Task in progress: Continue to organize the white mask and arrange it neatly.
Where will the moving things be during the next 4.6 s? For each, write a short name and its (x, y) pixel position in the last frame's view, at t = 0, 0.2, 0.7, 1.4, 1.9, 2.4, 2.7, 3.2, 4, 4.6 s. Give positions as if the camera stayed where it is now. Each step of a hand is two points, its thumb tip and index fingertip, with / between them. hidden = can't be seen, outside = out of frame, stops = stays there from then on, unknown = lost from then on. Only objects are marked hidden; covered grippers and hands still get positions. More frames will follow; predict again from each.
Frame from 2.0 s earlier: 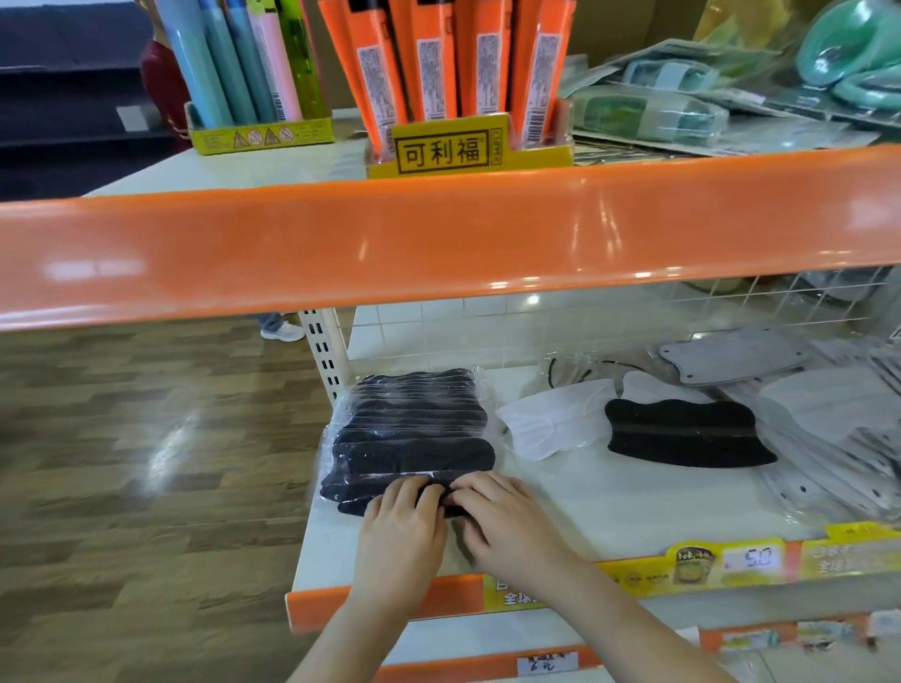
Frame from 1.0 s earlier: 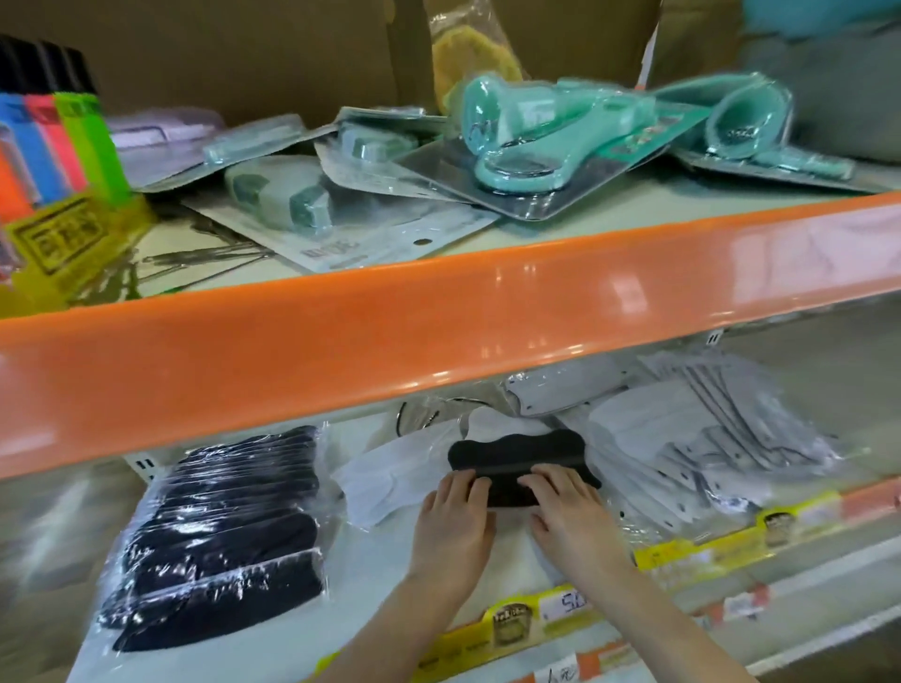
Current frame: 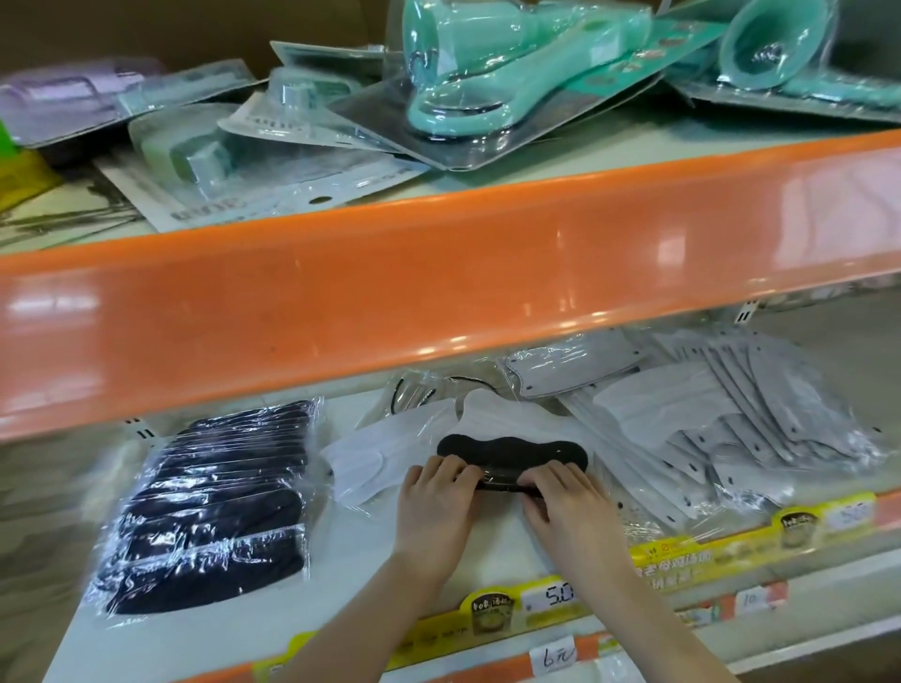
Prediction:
black wrapped mask: (510, 462) (500, 461) (395, 452) (177, 549) (194, 573) (203, 567) (201, 564) (211, 558) (214, 536) (220, 530)
left hand: (467, 507)/(478, 484) (470, 464)/(468, 466) (355, 440)/(353, 449) (121, 550)/(128, 548) (134, 622)/(160, 592) (172, 575)/(170, 574) (141, 542)/(127, 513) (157, 539)/(133, 519) (177, 513)/(147, 481) (168, 535)/(171, 502)
right hand: (525, 500)/(528, 491) (540, 495)/(533, 484) (444, 464)/(435, 457) (258, 546)/(250, 540) (262, 602)/(251, 575) (240, 582)/(263, 562) (242, 585)/(264, 512) (240, 545)/(284, 476) (252, 503)/(283, 447) (237, 581)/(256, 522)

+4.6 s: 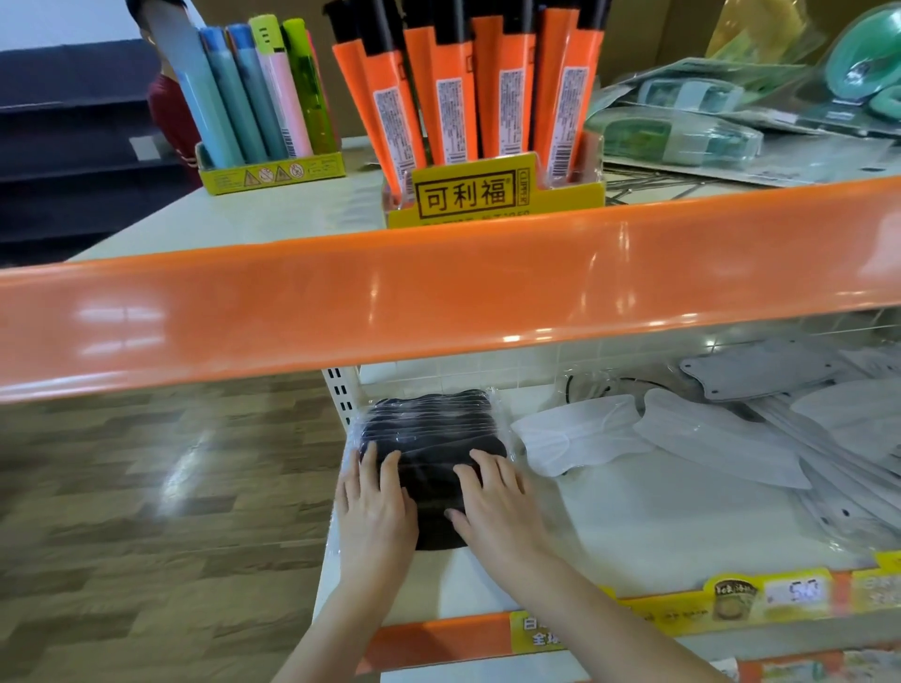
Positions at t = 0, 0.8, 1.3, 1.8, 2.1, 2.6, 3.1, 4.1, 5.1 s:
black wrapped mask with grey back: (760, 368) (760, 368) (760, 368) (760, 368) (773, 368) (751, 361) (751, 447) (611, 444) (442, 501)
black wrapped mask: hidden hidden hidden hidden hidden hidden (711, 416) (690, 418) (690, 418)
left hand: (393, 494)/(392, 466) (639, 486)/(643, 482) (761, 453)/(765, 425) (759, 459)/(766, 424) (730, 396)/(732, 377) (765, 406)/(773, 400) (787, 441)/(796, 453) (640, 455)/(668, 454) (394, 526)/(415, 516)
right hand: (449, 545)/(463, 493) (654, 514)/(648, 476) (808, 514)/(800, 460) (848, 461)/(849, 444) (855, 465)/(853, 442) (857, 457)/(851, 441) (853, 440)/(814, 430) (669, 503)/(646, 480) (506, 542)/(482, 518)

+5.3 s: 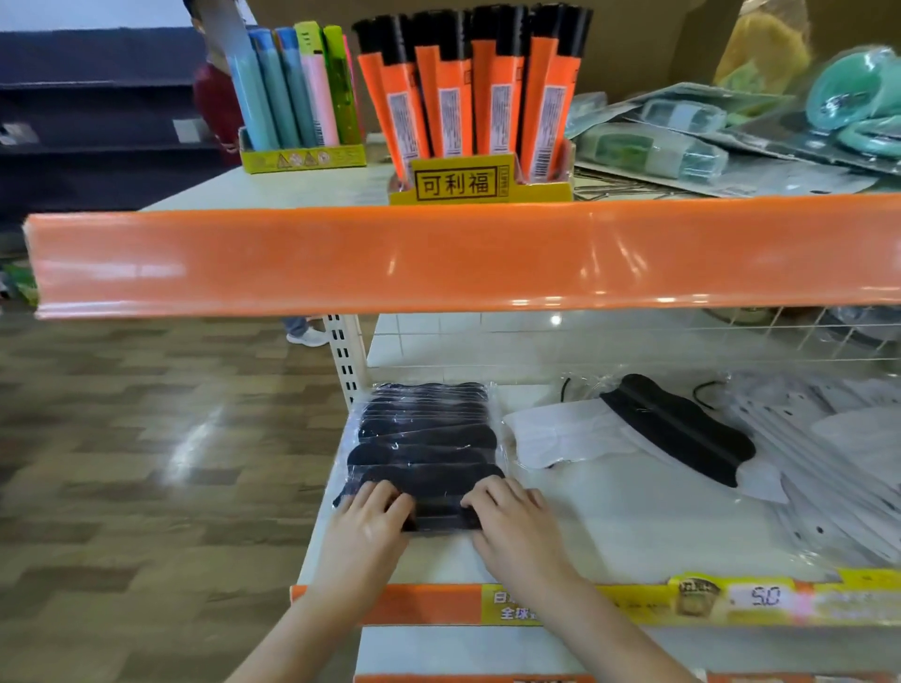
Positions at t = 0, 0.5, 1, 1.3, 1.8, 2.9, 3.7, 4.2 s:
black wrapped mask: (679, 428) (679, 428) (679, 428) (679, 428) (679, 428) (657, 430) (629, 435) (502, 429)
left hand: (390, 533)/(401, 515) (407, 547)/(412, 517) (394, 546)/(414, 511) (459, 502)/(470, 489) (610, 431)/(623, 413) (658, 497)/(670, 467) (581, 436)/(595, 429) (461, 416)/(460, 417)
right hand: (478, 559)/(464, 520) (466, 524)/(462, 513) (464, 522)/(456, 515) (504, 470)/(492, 463) (657, 453)/(648, 433) (697, 498)/(698, 474) (701, 450)/(687, 447) (580, 454)/(561, 439)

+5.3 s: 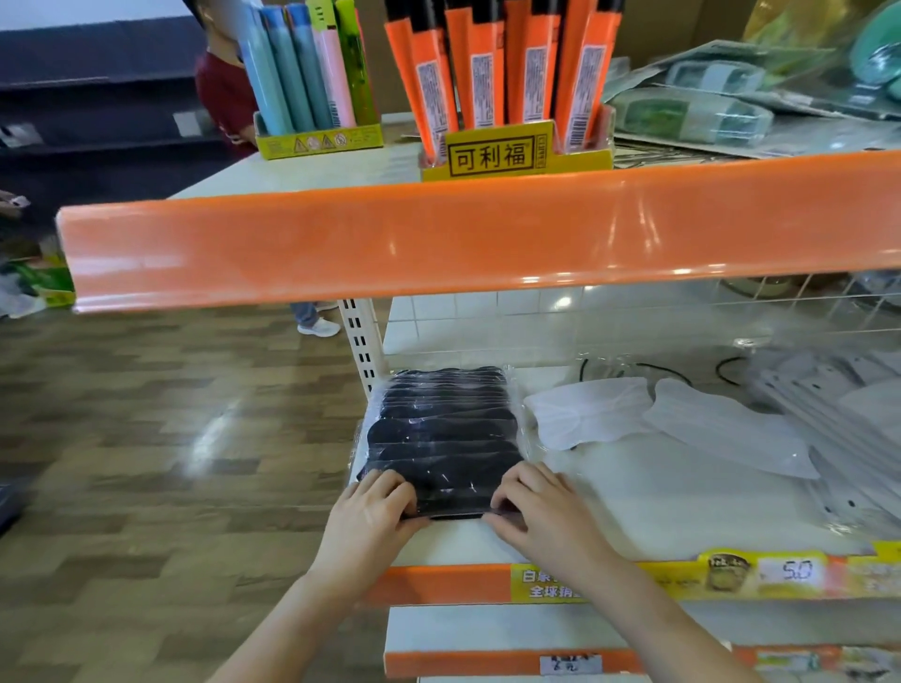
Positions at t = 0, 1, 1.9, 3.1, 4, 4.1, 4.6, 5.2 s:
left hand: (421, 529)/(401, 516) (510, 478)/(514, 471) (767, 456)/(776, 453) (899, 380)/(860, 410) (711, 316)/(692, 311) (736, 325)/(735, 312) (809, 467)/(790, 413) (689, 432)/(667, 407)
right hand: (487, 513)/(496, 510) (544, 486)/(536, 483) (822, 453)/(817, 430) (896, 413)/(874, 435) (868, 407)/(848, 393) (877, 400)/(857, 389) (894, 422)/(845, 413) (799, 463)/(806, 423)

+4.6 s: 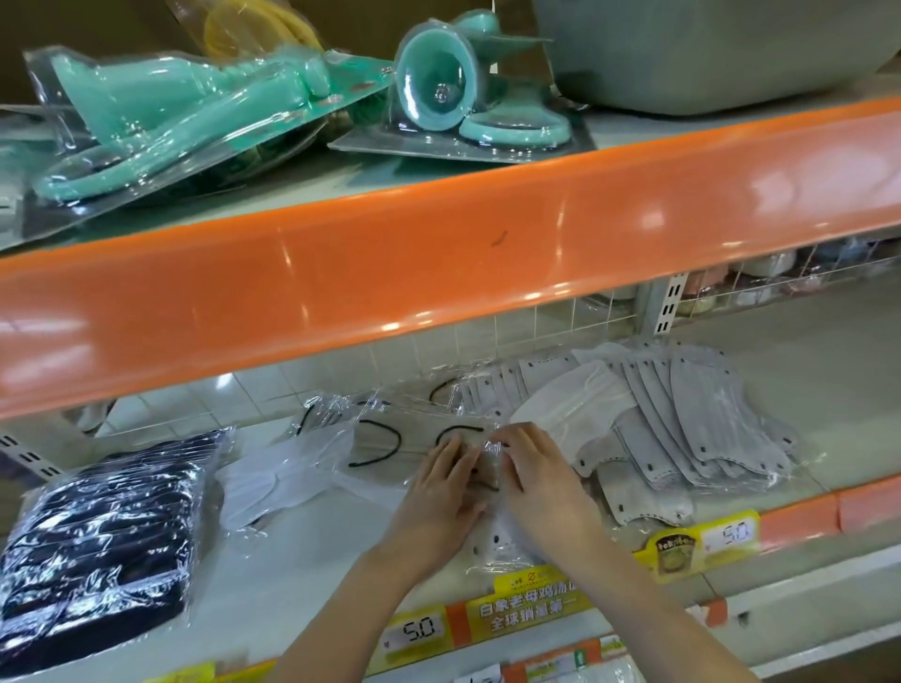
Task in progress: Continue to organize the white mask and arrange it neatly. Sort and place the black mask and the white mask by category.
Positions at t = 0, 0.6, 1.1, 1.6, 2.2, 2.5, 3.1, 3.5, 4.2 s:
white wrapped mask: (282, 473) (282, 473) (335, 486) (293, 454) (417, 464) (344, 478) stops
white mask with black loops: (415, 448) (418, 453) (434, 416) (454, 421) stops
white mask with black loops: hidden hidden hidden hidden hidden hidden (540, 476) (520, 468) (539, 386)
left hand: (485, 492)/(476, 436) (373, 479)/(364, 451) (369, 491)/(362, 476) (270, 459)/(275, 457) (389, 470)/(388, 445) (535, 499)/(524, 452) (476, 473)/(468, 434) (451, 461)/(442, 419) (461, 465)/(473, 432)
right hand: (502, 449)/(490, 438) (478, 490)/(492, 443) (506, 446)/(524, 403) (497, 452)/(504, 408) (535, 471)/(522, 466) (578, 493)/(588, 473) (577, 499)/(579, 472) (500, 519)/(525, 447) (594, 394)/(618, 426)

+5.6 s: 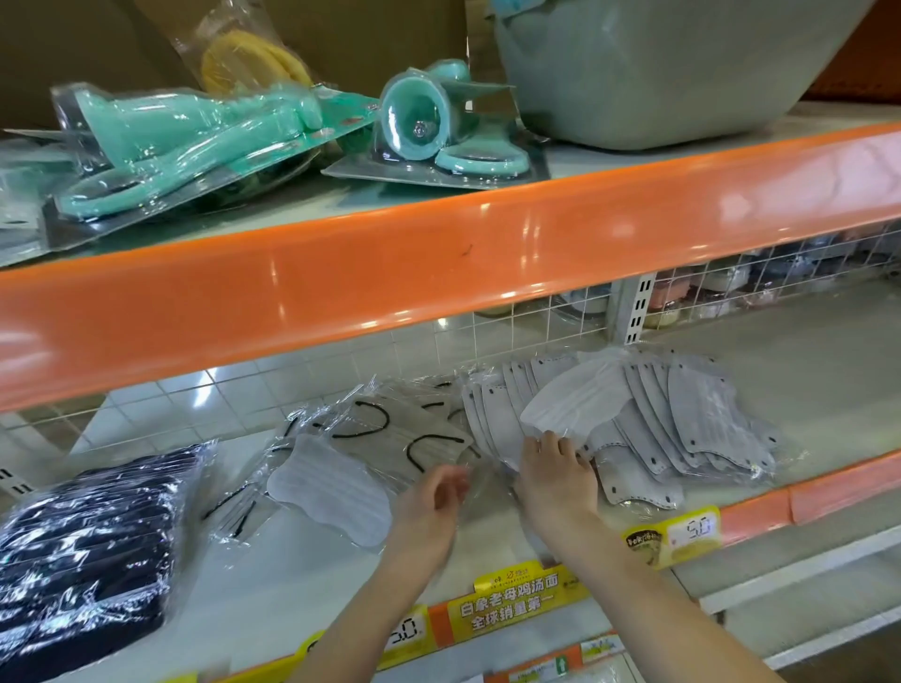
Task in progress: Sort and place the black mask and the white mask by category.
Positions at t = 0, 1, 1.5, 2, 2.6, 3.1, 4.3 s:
white mask with black loops: (401, 430) (362, 431) stops
black wrapped mask: (486, 423) (449, 439) (418, 458) (331, 482) (170, 515) (82, 625) (40, 624)
left hand: (450, 481)/(473, 477) (430, 464)/(432, 442) (364, 473)/(377, 474) (291, 465)/(283, 457) (66, 541)/(83, 534) outside (53, 656)/(79, 639)
right hand: (523, 465)/(530, 436) (537, 459)/(525, 430) (447, 496)/(435, 469) (387, 455)/(393, 458) (209, 513)/(205, 509) (114, 671)/(109, 600) (76, 646)/(89, 631)

